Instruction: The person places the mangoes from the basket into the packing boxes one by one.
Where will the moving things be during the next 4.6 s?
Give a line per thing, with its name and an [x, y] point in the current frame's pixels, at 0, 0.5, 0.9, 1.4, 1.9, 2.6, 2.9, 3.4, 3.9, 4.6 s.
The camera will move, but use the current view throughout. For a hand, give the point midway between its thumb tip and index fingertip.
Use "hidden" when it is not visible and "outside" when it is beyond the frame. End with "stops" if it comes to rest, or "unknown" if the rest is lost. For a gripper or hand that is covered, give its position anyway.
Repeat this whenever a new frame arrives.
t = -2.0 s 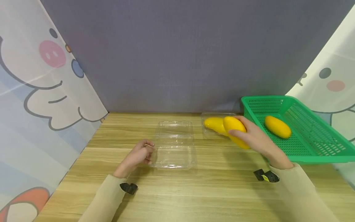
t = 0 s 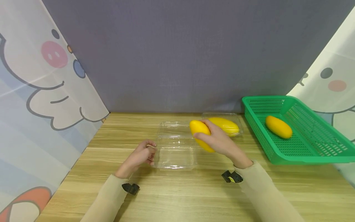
yellow mango: [202, 135] [192, 137] [186, 140] [179, 144] [174, 148] [169, 150] [168, 151] stops
right hand: [196, 131] [186, 133] [178, 137] [172, 143] [169, 147] [166, 153] [165, 156] [168, 160] [165, 158] [163, 158]

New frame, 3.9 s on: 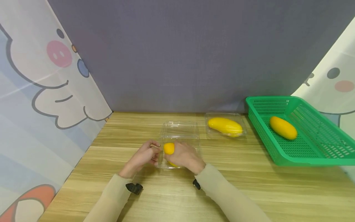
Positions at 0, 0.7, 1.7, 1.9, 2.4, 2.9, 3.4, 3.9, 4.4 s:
right hand: [167, 157] [166, 158] [172, 151] [174, 149] [184, 142] [193, 138] [202, 134] [211, 127] [222, 122]

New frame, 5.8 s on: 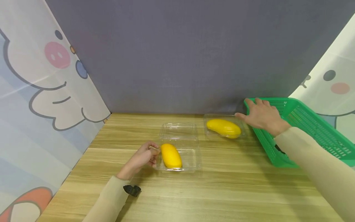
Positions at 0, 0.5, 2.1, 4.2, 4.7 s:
right hand: [244, 106] [257, 103] [276, 115] unknown

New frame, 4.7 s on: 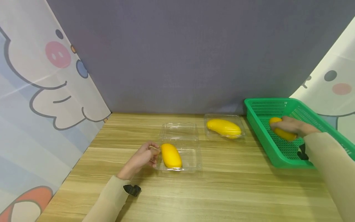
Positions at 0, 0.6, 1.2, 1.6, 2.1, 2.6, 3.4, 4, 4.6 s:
yellow mango: hidden [282, 124] [281, 121] [278, 118] [272, 116] [265, 118] [252, 125] [241, 128] [229, 130]

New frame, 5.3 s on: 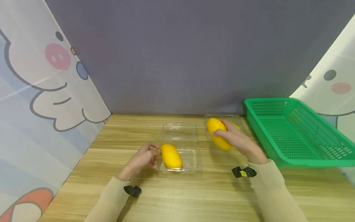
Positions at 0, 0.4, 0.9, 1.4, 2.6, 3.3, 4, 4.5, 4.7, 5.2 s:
yellow mango: [219, 134] [214, 135] [206, 138] [200, 140] [188, 146] [185, 149] stops
right hand: [214, 130] [208, 132] [201, 137] [193, 138] [182, 144] [180, 148] stops

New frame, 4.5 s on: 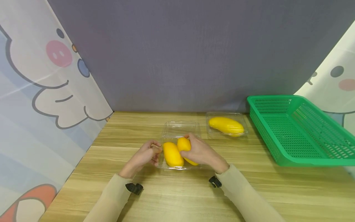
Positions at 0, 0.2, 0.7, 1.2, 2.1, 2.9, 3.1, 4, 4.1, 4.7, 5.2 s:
right hand: [182, 146] [182, 147] [182, 148] [182, 148] [197, 136] [197, 138] [197, 137] [200, 130] [200, 128] [201, 120] [201, 116]

